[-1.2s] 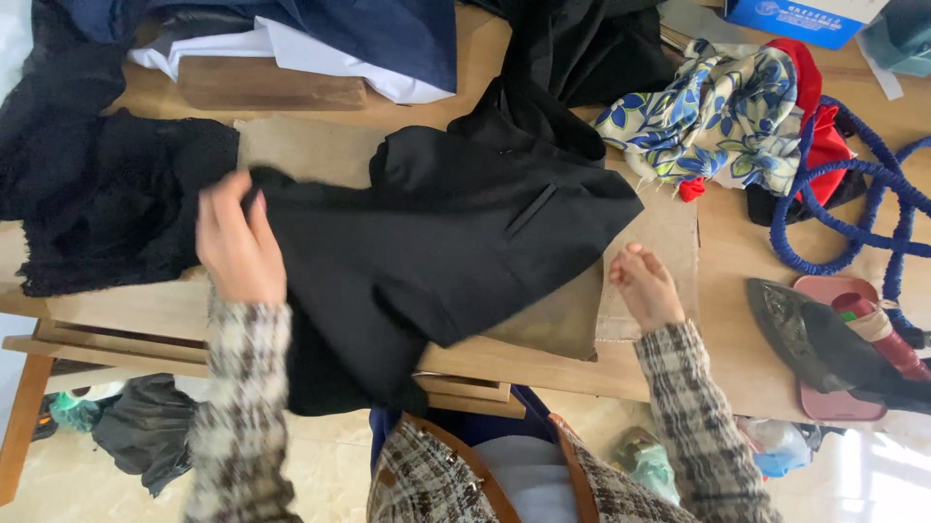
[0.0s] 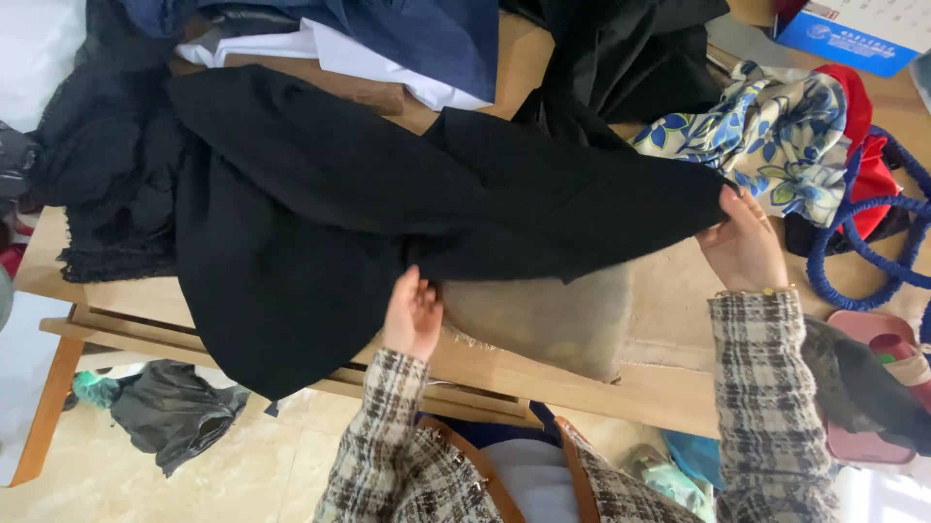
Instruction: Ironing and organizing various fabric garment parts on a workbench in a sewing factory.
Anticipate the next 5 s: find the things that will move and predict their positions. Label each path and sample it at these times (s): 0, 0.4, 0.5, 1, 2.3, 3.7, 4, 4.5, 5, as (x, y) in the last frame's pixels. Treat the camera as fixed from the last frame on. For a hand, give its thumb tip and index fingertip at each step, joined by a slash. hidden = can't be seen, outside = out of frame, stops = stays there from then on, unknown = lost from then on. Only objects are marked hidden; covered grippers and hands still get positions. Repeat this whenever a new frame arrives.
black garment with welt pocket: (415, 203) (391, 154) (391, 145) (394, 61) (454, 193) (441, 98) (454, 177) (450, 177) (448, 74)
left hand: (415, 269)/(419, 275) (317, 141)/(317, 110) (320, 96)/(320, 79) outside (515, 316)/(534, 282) (378, 32)/(390, 36) (395, 244)/(417, 223) (406, 248)/(421, 232) (406, 62)/(417, 54)
right hand: (721, 195)/(733, 190) (823, 134)/(819, 142) (815, 110)/(809, 115) outside (679, 296)/(692, 276) (787, 56)/(776, 36) (709, 235)/(704, 214) (667, 242)/(663, 247) (710, 68)/(703, 43)

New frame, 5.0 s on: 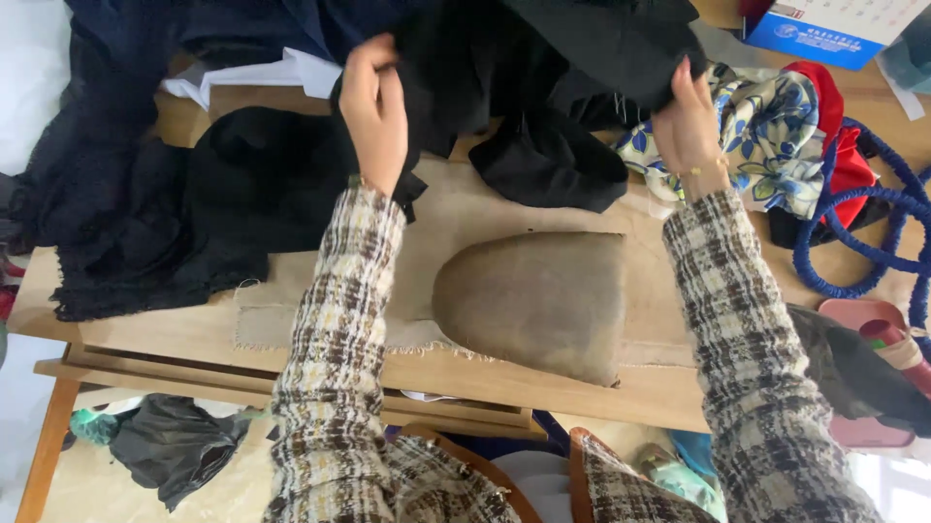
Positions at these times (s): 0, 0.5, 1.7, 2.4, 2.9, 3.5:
black garment with welt pocket: (429, 87) (440, 195) (441, 204) (434, 202) stops
blue and white floral fabric: (749, 134) (749, 134) (749, 134) (800, 115) (799, 114) (801, 336)
left hand: (385, 78)/(396, 70) (403, 292)/(417, 287) (544, 342)/(545, 283) (588, 369)/(597, 319) (585, 370)/(594, 321) (655, 439)/(668, 370)
right hand: (679, 68)/(671, 44) (655, 262)/(645, 260) (676, 312)/(685, 278) (720, 206)/(730, 168) (803, 170)/(793, 165) (749, 405)/(750, 389)

